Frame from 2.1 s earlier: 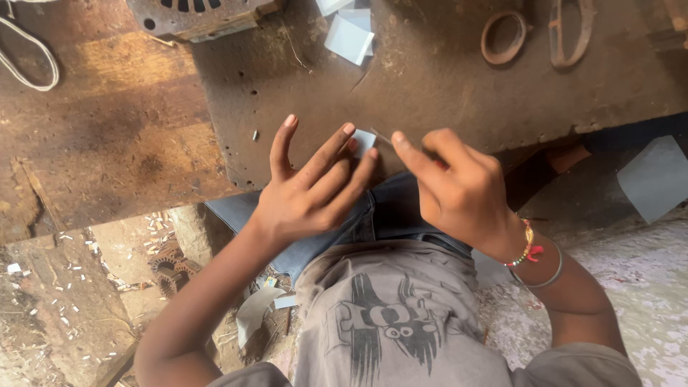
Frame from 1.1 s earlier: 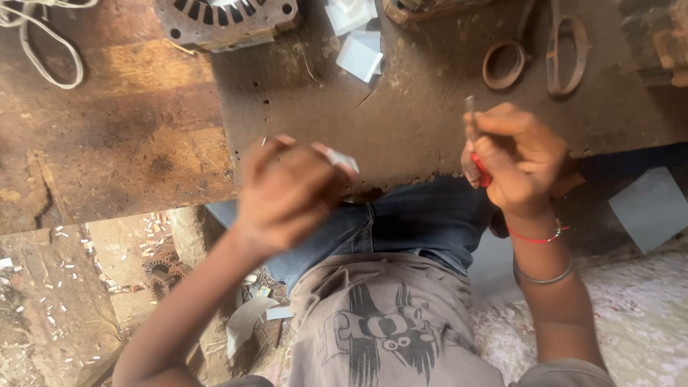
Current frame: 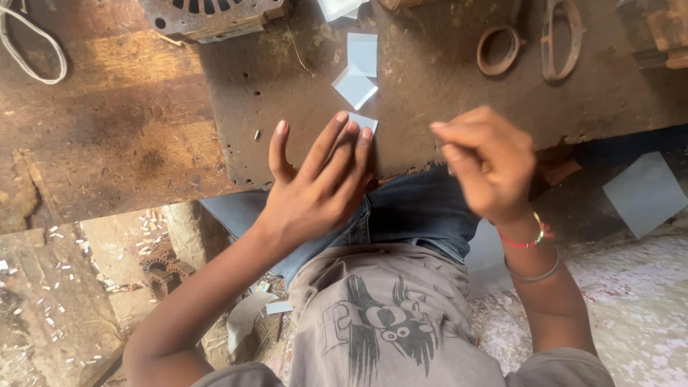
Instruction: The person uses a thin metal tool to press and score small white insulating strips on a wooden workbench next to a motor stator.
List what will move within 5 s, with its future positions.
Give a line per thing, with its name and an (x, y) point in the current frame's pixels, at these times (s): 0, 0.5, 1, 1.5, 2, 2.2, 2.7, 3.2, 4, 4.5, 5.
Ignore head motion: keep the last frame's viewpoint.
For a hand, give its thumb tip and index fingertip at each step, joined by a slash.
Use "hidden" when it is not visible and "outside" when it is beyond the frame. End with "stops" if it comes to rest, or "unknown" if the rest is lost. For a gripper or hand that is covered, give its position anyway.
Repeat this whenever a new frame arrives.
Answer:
red-handled screwdriver: (448, 147) (410, 152) (402, 181) (405, 160) (402, 154) (404, 155) (422, 151) (455, 125) (441, 128) (416, 139) (403, 149)
white insulating paper piece: (361, 127) (363, 127) (363, 130) (351, 137) (354, 134) (356, 134) hidden hidden hidden hidden hidden
white insulating paper piece: (355, 86) (355, 86) (355, 86) (355, 86) (355, 86) (355, 86) (355, 86) (355, 86) (352, 107) (360, 116) (356, 111)
left hand: (362, 169)/(365, 129) (359, 176)/(370, 143) (362, 160)/(372, 134) (342, 169)/(360, 140) (350, 173)/(365, 147) (352, 178)/(362, 151) (356, 184)/(364, 155) outside (339, 152)/(352, 122) (346, 160)/(369, 129) (352, 160)/(365, 132)
right hand: (445, 141)/(436, 129) (427, 161)/(397, 137) (412, 185)/(395, 174) (424, 166)/(396, 146) (418, 162)/(391, 141) (424, 163)/(394, 139) (427, 149)/(413, 144) (461, 118)/(452, 106) (448, 124)/(437, 114) (436, 145)/(411, 123) (422, 158)/(393, 134)

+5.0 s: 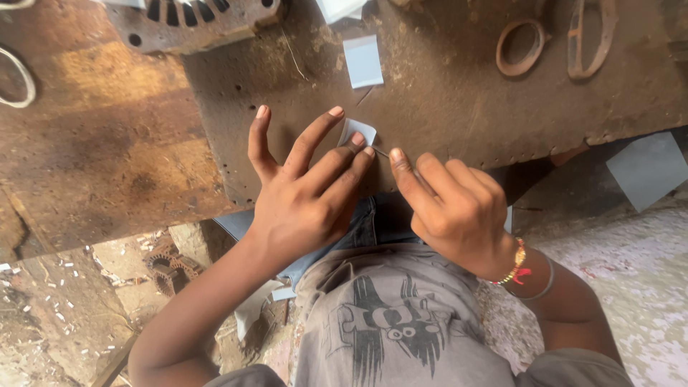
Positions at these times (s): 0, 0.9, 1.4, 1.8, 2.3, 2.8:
red-handled screwdriver: (406, 166) (395, 205) (407, 172) (406, 164) (408, 163) (402, 168)
white insulating paper piece: (357, 135) (355, 140) (354, 151) (357, 149) (359, 141) (353, 148)
left hand: (352, 178)/(366, 148) (354, 179)/(358, 161) (339, 177)/(359, 160) (348, 181)/(369, 156) (351, 180)/(363, 156) (343, 178)/(364, 153)
right hand: (427, 174)/(396, 151) (408, 205)/(388, 195) (429, 178)/(400, 159) (421, 173)/(394, 149) (426, 167)/(400, 145) (420, 176)/(392, 151)

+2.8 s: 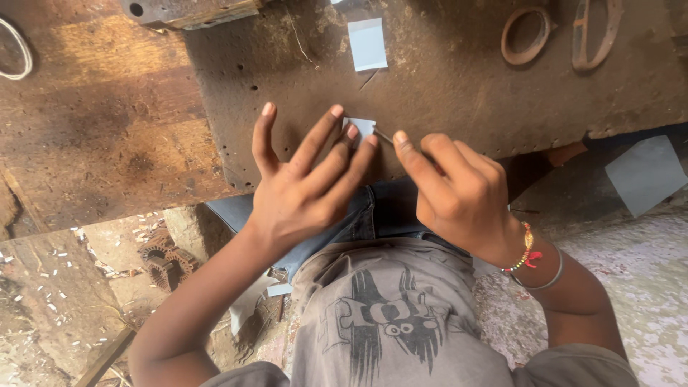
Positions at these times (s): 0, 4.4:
red-handled screwdriver: (409, 152) (485, 130)
left hand: (348, 163)/(371, 136) (336, 72)/(327, 27)
right hand: (427, 160)/(399, 133) (496, 123)/(488, 113)

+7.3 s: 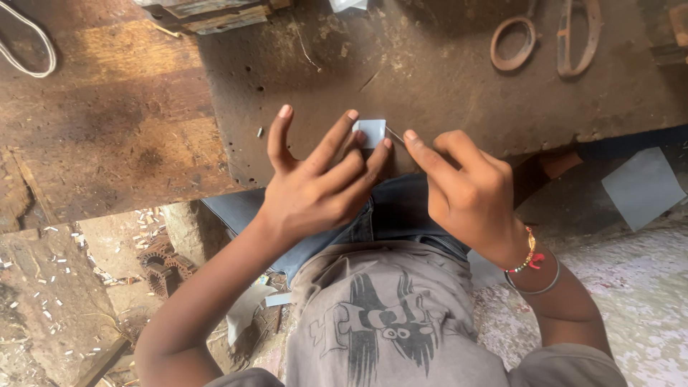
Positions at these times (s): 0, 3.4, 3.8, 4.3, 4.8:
red-handled screwdriver: (417, 149) (478, 141) (479, 145) (470, 157) (435, 153)
white insulating paper piece: hidden hidden (400, 75) (398, 105) (387, 122)
left hand: (361, 164)/(379, 142) outside (400, 38)/(406, 12) (370, 147)/(393, 106) (379, 167)/(397, 133)
right hand: (432, 158)/(406, 134) (481, 131)/(482, 113) (483, 134)/(484, 116) (472, 154)/(464, 138) (454, 162)/(426, 136)

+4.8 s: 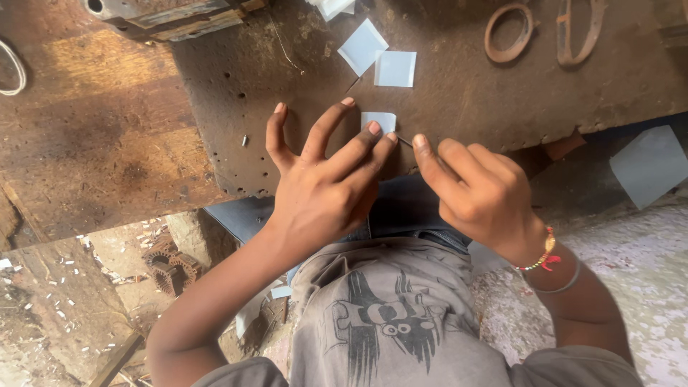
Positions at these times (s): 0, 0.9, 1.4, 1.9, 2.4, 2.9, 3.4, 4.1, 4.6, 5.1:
red-handled screwdriver: (428, 156) (432, 147) (429, 146) (426, 162) (436, 188) (397, 150) (406, 150) (455, 156) (459, 145) (441, 162)
white insulating paper piece: (377, 126) (383, 136) (385, 129) (376, 146) (358, 141) (353, 141) (361, 132) hidden hidden hidden
white insulating paper piece: (396, 69) (396, 69) (396, 69) (396, 69) (396, 69) (396, 69) (396, 69) (396, 69) (396, 69) (372, 123)
left hand: (372, 171)/(387, 138) (370, 163)/(398, 131) (366, 152)/(395, 129) (382, 166)/(387, 138) (350, 169)/(359, 149) (351, 166)/(368, 142) (344, 166)/(359, 144) (344, 187)/(357, 163) unknown
right hand: (448, 164)/(417, 139) (452, 155)/(426, 130) (435, 149)/(419, 131) (439, 162)/(424, 156) (456, 193)/(425, 180) (418, 159)/(387, 136) (425, 157)/(396, 137) (447, 141)/(431, 131) (463, 135)/(456, 121) (446, 161)/(430, 143)

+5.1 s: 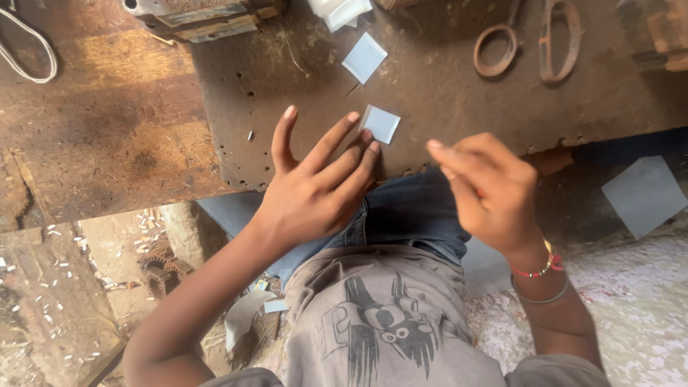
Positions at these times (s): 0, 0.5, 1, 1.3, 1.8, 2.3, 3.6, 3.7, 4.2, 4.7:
red-handled screwdriver: (446, 161) (429, 143) (427, 142) (420, 157) (421, 177) (400, 167) (456, 139) (457, 140) (428, 147) (415, 158)
white insulating paper piece: (380, 125) (384, 124) (384, 122) (379, 116) (351, 142) (359, 142) hidden hidden hidden hidden
white insulating paper piece: (364, 58) (364, 58) (364, 58) (364, 58) (364, 58) (364, 58) (364, 58) (364, 58) (362, 140) (371, 138)
left hand: (368, 176)/(379, 140) (378, 170)/(394, 137) (384, 163)/(392, 131) (377, 157)/(392, 115) (347, 163)/(363, 133) (349, 175)/(359, 150) (289, 62)/(273, 16) (327, 88)/(332, 42) (348, 174)/(372, 151) (360, 167)/(380, 146)
right hand: (451, 161)/(436, 142) (442, 154)/(420, 129) (439, 154)/(423, 129) (429, 163)/(416, 153) (438, 184)/(411, 166) (420, 172)/(389, 149) (461, 131)/(455, 115) (462, 132)/(455, 115) (437, 146)/(418, 128) (429, 163)/(404, 144)

